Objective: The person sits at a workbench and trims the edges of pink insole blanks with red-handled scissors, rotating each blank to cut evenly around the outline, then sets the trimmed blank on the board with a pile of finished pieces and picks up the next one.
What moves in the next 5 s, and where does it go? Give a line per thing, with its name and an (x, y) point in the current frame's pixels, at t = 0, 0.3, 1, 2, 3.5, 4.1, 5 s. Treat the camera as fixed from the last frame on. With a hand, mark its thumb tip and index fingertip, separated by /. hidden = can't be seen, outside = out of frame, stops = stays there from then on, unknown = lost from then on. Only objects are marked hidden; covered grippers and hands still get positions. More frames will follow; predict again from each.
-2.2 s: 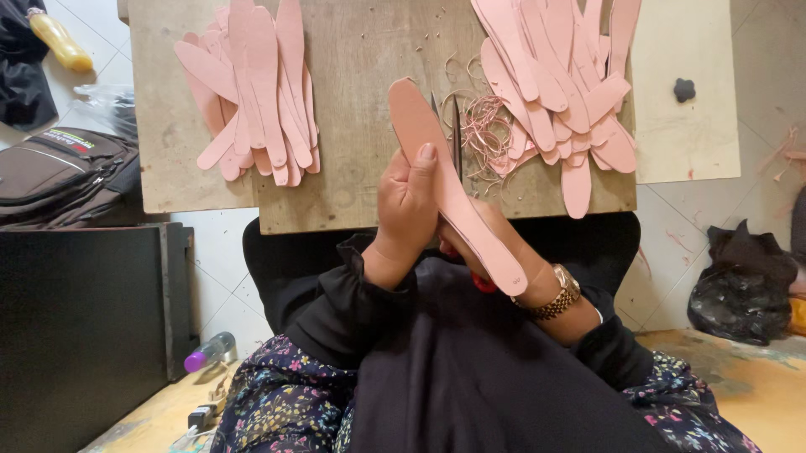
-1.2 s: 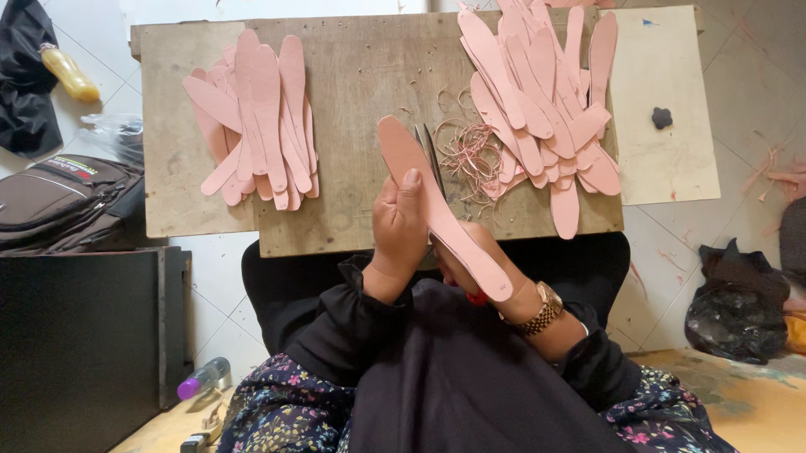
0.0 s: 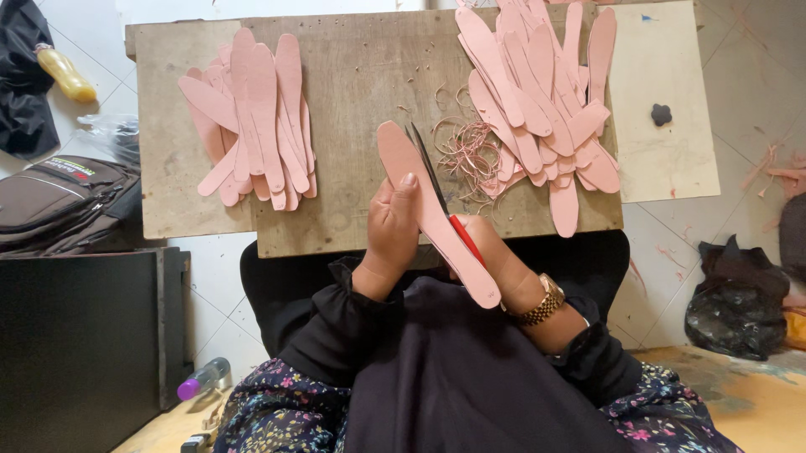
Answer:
red-handled scissors: (447, 211) (450, 208) (454, 202) (458, 198) (442, 223) stops
pink insole blank with red print: (433, 214) (439, 223) (436, 235) (402, 145) (394, 124) (394, 126) (401, 125)
left hand: (409, 178)/(426, 178) (417, 188)/(433, 191) (425, 192)/(439, 195) (418, 180)/(427, 172) (398, 151)/(407, 149) (399, 158)/(412, 160) (405, 159)/(413, 170)
right hand: (438, 233)/(441, 244) (440, 229)/(437, 239) (444, 216)/(442, 236) (430, 222)/(423, 227) (424, 249)/(425, 244) (422, 253)/(425, 246) (426, 259)/(428, 248)

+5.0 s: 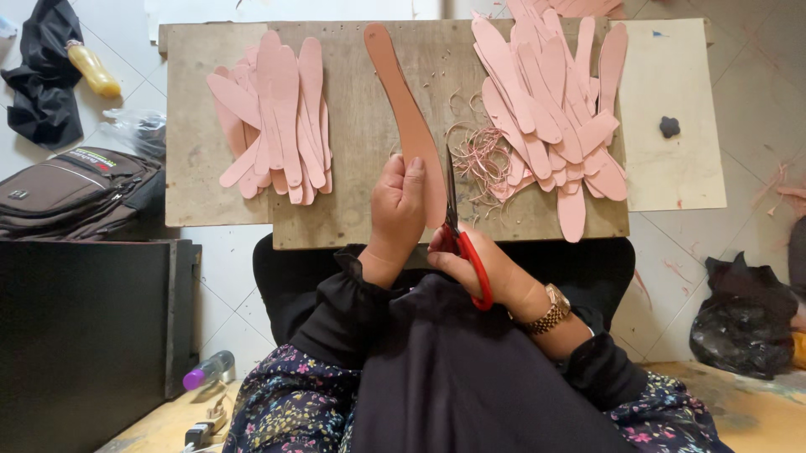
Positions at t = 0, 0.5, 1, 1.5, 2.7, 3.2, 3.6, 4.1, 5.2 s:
red-handled scissors: (455, 229) (454, 230) (453, 229) (453, 230) (465, 250) (465, 248) (462, 246) (467, 245) (462, 251)
pink insole blank with red print: (414, 128) (411, 126) (410, 128) (408, 130) (420, 139) (419, 149) (417, 149) (424, 158) (413, 171)
left hand: (417, 161)/(425, 173) (415, 165)/(426, 169) (414, 165)/(425, 172) (414, 165)/(421, 175) (430, 188)/(436, 187) (427, 189)/(435, 195) (425, 188)/(435, 194) (431, 195)/(441, 201) (411, 177)/(426, 179)
right hand: (433, 260)/(435, 250) (433, 259)/(432, 247) (433, 256)/(435, 251) (438, 248)/(442, 251) (447, 266)/(451, 278) (448, 262)/(451, 277) (446, 261)/(450, 275) (452, 259)/(451, 272) (442, 266)/(445, 267)

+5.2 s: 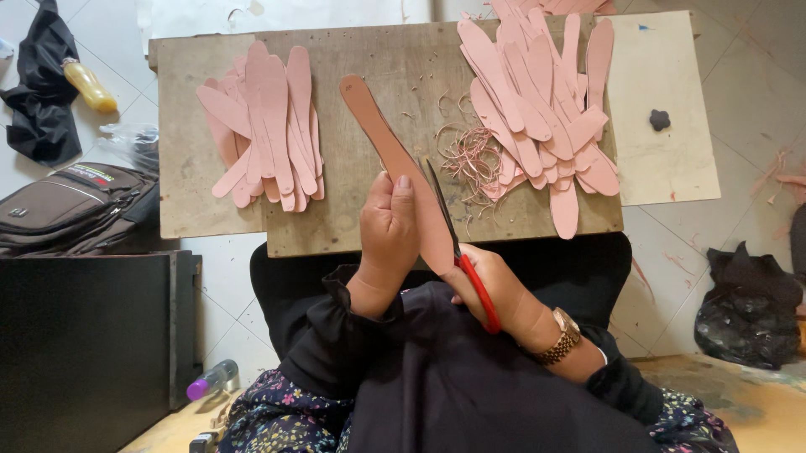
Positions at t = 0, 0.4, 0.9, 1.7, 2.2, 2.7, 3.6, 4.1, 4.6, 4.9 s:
pink insole blank with red print: (405, 174) (412, 179) (412, 179) (424, 189) (426, 200) (424, 199) (433, 205) (430, 207) (434, 228) (433, 233)
left hand: (404, 180)/(419, 182) (411, 183)/(426, 186) (413, 188)/(421, 187) (424, 195)/(439, 189) (424, 206)/(438, 206) (422, 204)/(437, 201) (432, 211)/(446, 209) (425, 209)/(440, 209) (419, 197)/(426, 202) (417, 199)/(424, 200)
right hand: (439, 267)/(442, 268) (439, 268)/(440, 268) (448, 271)/(454, 283) (453, 268)/(445, 269) (448, 272)/(443, 276) (447, 263)/(445, 283) (453, 266)/(444, 265) (447, 275)/(446, 276) stops

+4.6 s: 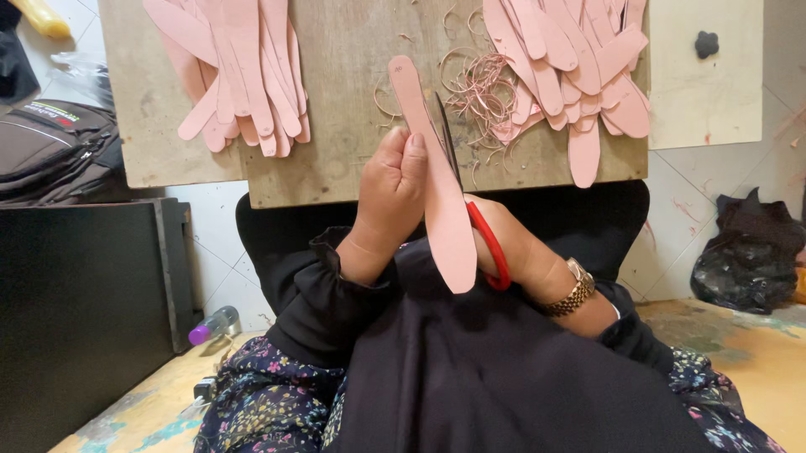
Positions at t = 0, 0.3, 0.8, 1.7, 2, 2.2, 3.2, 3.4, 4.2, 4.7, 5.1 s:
red-handled scissors: (465, 196) (460, 198) (458, 195) (461, 191) (456, 191) (460, 190) (455, 182) (456, 181) (454, 178) stops
pink insole blank with red print: (436, 175) (434, 180) (431, 178) (443, 186) (437, 193) (444, 201) (440, 192) (445, 198) (447, 197) (453, 211) (453, 210)
left hand: (419, 139)/(427, 145) (417, 141)/(425, 143) (412, 139)/(420, 151) (422, 148)/(431, 159) (406, 131)/(424, 129) (421, 129)/(434, 140) (417, 123)/(436, 130) (420, 125)/(438, 141) (413, 127)/(432, 132) (416, 128)/(433, 142) (415, 126)/(434, 139)
right hand: (446, 223)/(443, 223) (446, 219)/(444, 223) (443, 217)/(439, 223) (444, 225)/(442, 220) (447, 218)/(444, 221) (444, 218)/(439, 211) (441, 210)/(436, 218) (440, 207)/(437, 212) (440, 211)/(435, 209) (437, 206)/(432, 209) (438, 212)/(430, 206)

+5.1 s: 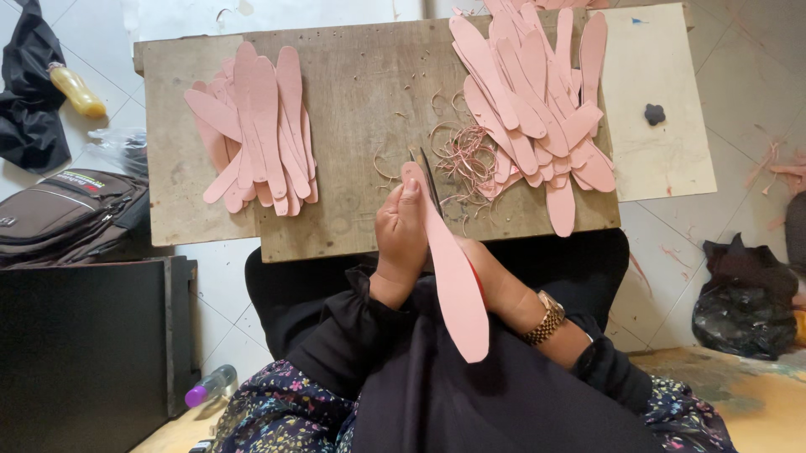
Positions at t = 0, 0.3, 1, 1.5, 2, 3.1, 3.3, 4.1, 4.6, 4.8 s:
red-handled scissors: (446, 229) (446, 226) (440, 225) (440, 223) (439, 222) (438, 217) (438, 217) (482, 207) (488, 211) (506, 197)
pink insole blank with red print: (448, 260) (451, 264) (455, 271) (452, 269) (450, 268) (465, 271) (466, 271) (438, 224) (460, 257) (364, 143)
left hand: (411, 186)/(428, 196) (415, 188)/(431, 206) (407, 183)/(423, 200) (408, 180)/(421, 194) (408, 179)/(422, 195) (414, 185)/(429, 191) (414, 185)/(430, 193) (387, 178)/(389, 170) (419, 232)/(434, 216) (333, 191)/(325, 162)
right hand: (435, 263)/(427, 257) (435, 251)/(430, 258) (427, 258)/(425, 266) (435, 253)/(423, 256) (434, 261)/(428, 263) (431, 249)/(444, 266) (437, 253)/(445, 263) (457, 241)/(444, 239) (475, 244)/(473, 246) (482, 214)/(483, 235)

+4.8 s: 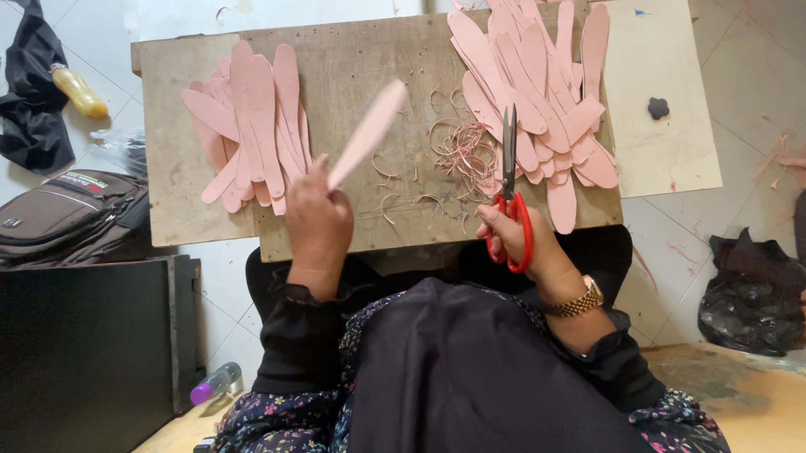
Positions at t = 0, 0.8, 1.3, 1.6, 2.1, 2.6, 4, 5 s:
red-handled scissors: (508, 194) (481, 187) (479, 183) (479, 182) (478, 185) (477, 186) (515, 105) (523, 147)
pink insole blank with red print: (363, 141) (297, 136) stops
pink insole blank: hidden hidden hidden hidden hidden hidden (532, 88) (426, 146)
left hand: (333, 189)/(325, 160) (387, 169)/(335, 131) (436, 168)/(384, 122) (444, 156)/(394, 116) (443, 143)/(399, 109) (442, 141)/(398, 108) (467, 152)/(438, 124) (429, 171)/(442, 155)
right hand: (484, 211)/(485, 232) (473, 198)/(494, 204) (468, 191)/(493, 198) (470, 194)/(496, 195) (469, 197)/(496, 192) (468, 198)/(496, 193) (520, 112)/(532, 106) (489, 175)/(504, 168)

